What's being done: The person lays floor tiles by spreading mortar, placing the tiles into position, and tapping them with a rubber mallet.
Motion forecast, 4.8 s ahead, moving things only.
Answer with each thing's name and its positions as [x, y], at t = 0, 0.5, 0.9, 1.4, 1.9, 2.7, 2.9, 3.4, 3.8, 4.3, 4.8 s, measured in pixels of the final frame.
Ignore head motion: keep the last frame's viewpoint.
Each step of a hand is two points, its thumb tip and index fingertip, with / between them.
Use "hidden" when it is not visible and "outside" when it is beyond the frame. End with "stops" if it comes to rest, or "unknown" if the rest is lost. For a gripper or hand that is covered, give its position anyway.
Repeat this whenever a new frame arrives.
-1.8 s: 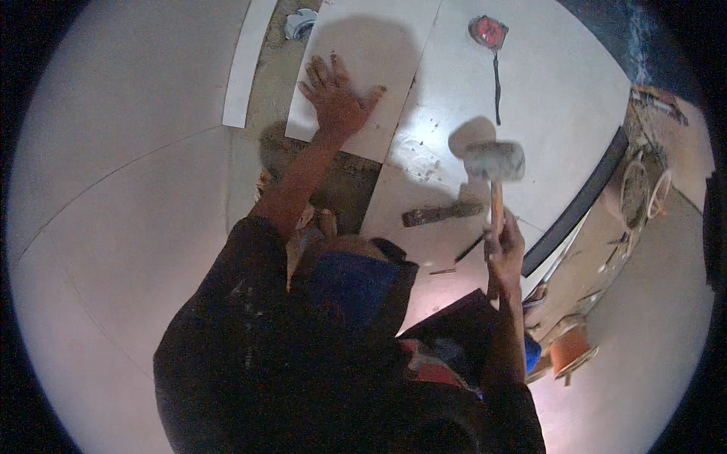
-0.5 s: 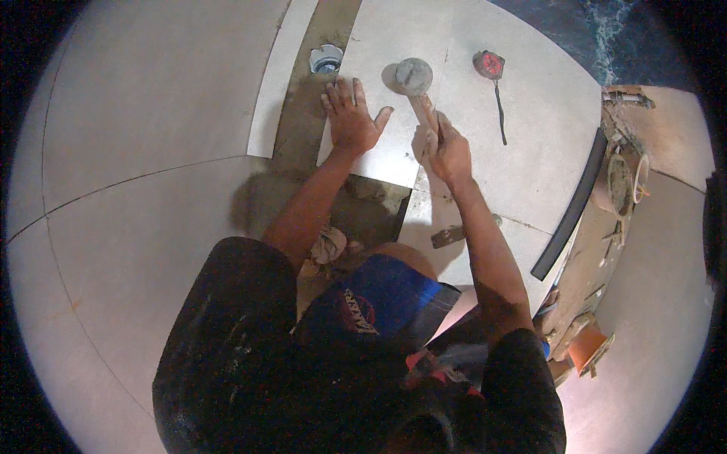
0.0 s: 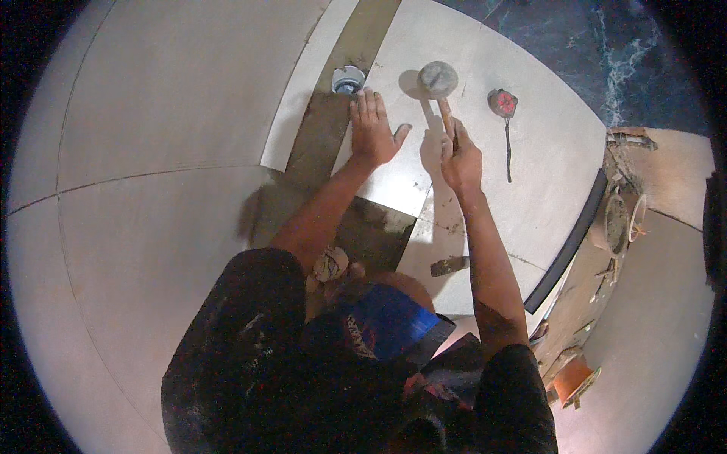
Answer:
rubber mallet with wooden handle: [440, 89] [435, 49] [436, 38] [429, 0] [426, 2] outside outside outside outside [449, 7] [492, 38]
left hand: [409, 123]/[377, 91] [414, 108]/[384, 76] [421, 94]/[393, 63] [422, 66]/[393, 37] [395, 49]/[347, 23] [394, 50]/[351, 23] [396, 49]/[352, 23] [394, 50]/[351, 26] [394, 52]/[351, 27] [389, 51]/[343, 23] [401, 56]/[369, 26]
right hand: [445, 138]/[456, 121] [444, 88]/[450, 79] [445, 67]/[449, 60] [439, 30]/[442, 26] [436, 24]/[441, 23] [377, 8]/[387, 10] [371, 8]/[382, 11] [369, 7]/[377, 7] [400, 3]/outside [449, 29]/[456, 28] [494, 68]/[495, 70]

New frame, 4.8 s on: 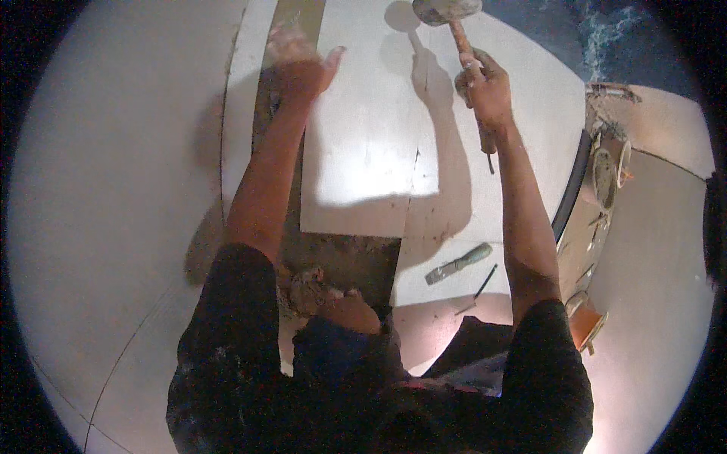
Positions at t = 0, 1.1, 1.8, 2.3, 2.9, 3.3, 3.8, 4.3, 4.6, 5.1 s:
rubber mallet with wooden handle: [452, 17] [343, 0] [260, 37] [297, 82] [242, 135] [240, 134] [331, 95] [426, 101] [389, 114] [401, 114]
left hand: [344, 54]/[297, 29] [284, 66]/[257, 48] [270, 70]/[258, 56] [247, 123]/[236, 107] [240, 175]/[238, 158] [241, 173]/[239, 155] [254, 160]/[240, 147] [292, 207]/[287, 194] [323, 266]/[321, 255] [330, 273]/[329, 264]
right hand: [461, 56]/[460, 54] [363, 36]/[370, 25] [287, 54]/[298, 42] [306, 103]/[314, 81] [283, 159]/[284, 139] [283, 158]/[283, 138] [359, 142]/[365, 124] [446, 138]/[455, 121] [392, 108]/[398, 87] [283, 87]/[286, 89]

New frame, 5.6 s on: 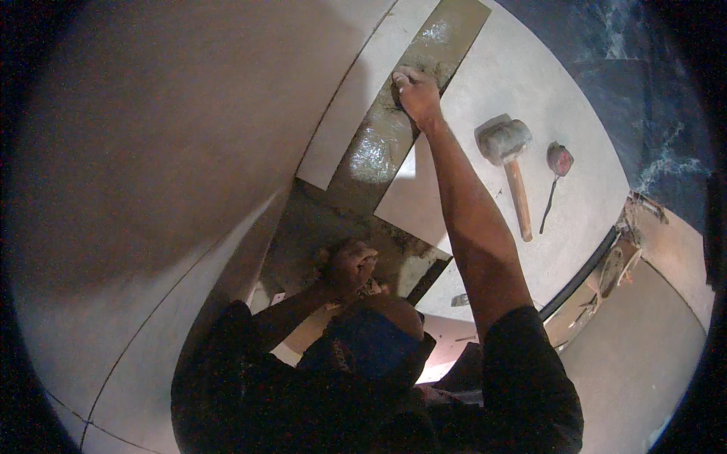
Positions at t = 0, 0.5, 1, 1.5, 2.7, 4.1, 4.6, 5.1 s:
rubber mallet with wooden handle: [508, 153] [508, 153] [508, 153] [508, 153] [508, 153] [497, 159] [511, 194] [506, 198]
left hand: [372, 261]/[373, 253] [371, 259]/[371, 253] [371, 259]/[370, 253] [347, 284]/[339, 280] [370, 282]/[362, 272] [409, 105]/[416, 94] [405, 102]/[412, 94] [433, 171]/[441, 145]
right hand: [396, 74]/[399, 69] [382, 94]/[394, 82] [372, 114]/[380, 97] [391, 206]/[389, 185] [624, 289]/[629, 286] [497, 227]/[491, 227] [500, 246]/[492, 244] [494, 255]/[495, 245]

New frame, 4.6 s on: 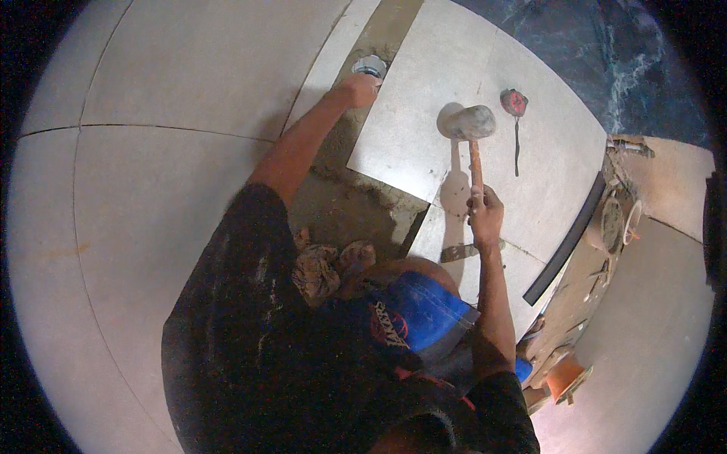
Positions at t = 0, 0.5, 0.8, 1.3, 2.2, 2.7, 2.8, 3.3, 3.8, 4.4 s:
rubber mallet with wooden handle: [471, 134] [465, 135] [451, 145] [453, 157] [450, 140] [452, 141] [457, 133] [470, 110] [460, 87] [450, 69]
left hand: [373, 88]/[379, 82] [399, 132]/[402, 108] [409, 148]/[408, 121] [409, 149]/[408, 122] [409, 147]/[407, 121] [409, 148]/[408, 121] [409, 147]/[407, 120] [421, 138]/[417, 107] stops
right hand: [475, 186]/[470, 190] [470, 192]/[471, 188] [462, 199]/[469, 191] [461, 206]/[470, 195] [459, 191]/[467, 181] [460, 190]/[469, 180] [463, 187]/[472, 177] [469, 166]/[476, 158] [465, 141]/[473, 134] [456, 125]/[463, 117]

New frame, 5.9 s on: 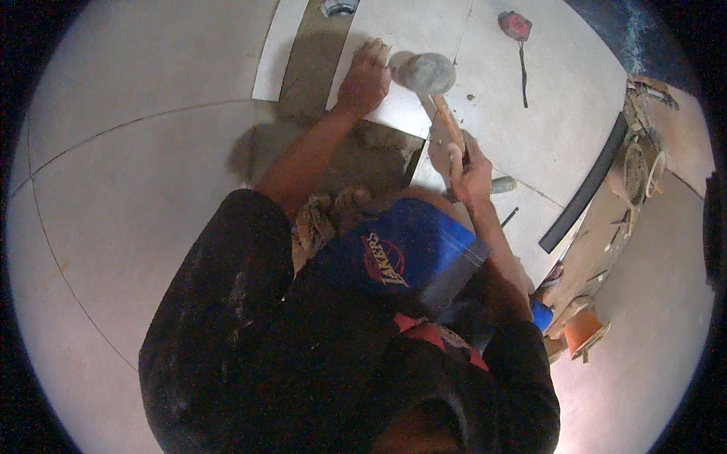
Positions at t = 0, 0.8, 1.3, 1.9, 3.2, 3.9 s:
rubber mallet with wooden handle: [433, 85] [443, 38] [439, 18] outside outside outside
left hand: [391, 70]/[385, 46] [393, 70]/[385, 47] [394, 70]/[388, 46] [423, 47]/[406, 17] [429, 15]/outside [430, 16]/outside
right hand: [450, 143]/[459, 131] [456, 94]/[464, 86] [452, 66]/[462, 60] [466, 41]/[476, 36] outside outside

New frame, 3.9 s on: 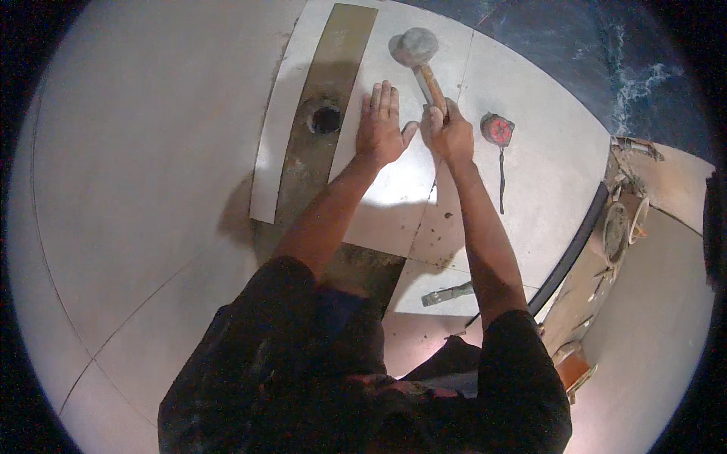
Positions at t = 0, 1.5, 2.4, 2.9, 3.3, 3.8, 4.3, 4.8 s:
rubber mallet with wooden handle: [421, 57] [417, 186] [437, 102] [403, 69] [387, 73] [268, 142] [273, 147] [273, 140]
left hand: [411, 125]/[390, 90] [382, 171]/[371, 147] [400, 143]/[386, 116] [404, 143]/[389, 115] [397, 143]/[379, 112] [305, 190]/[277, 173] stops
right hand: [432, 103]/[444, 90] [420, 225]/[427, 222] [438, 141]/[446, 142] [415, 104]/[426, 107] [394, 110]/[409, 106] [300, 169]/[308, 155] [300, 172]/[307, 157] [303, 165]/[306, 149]

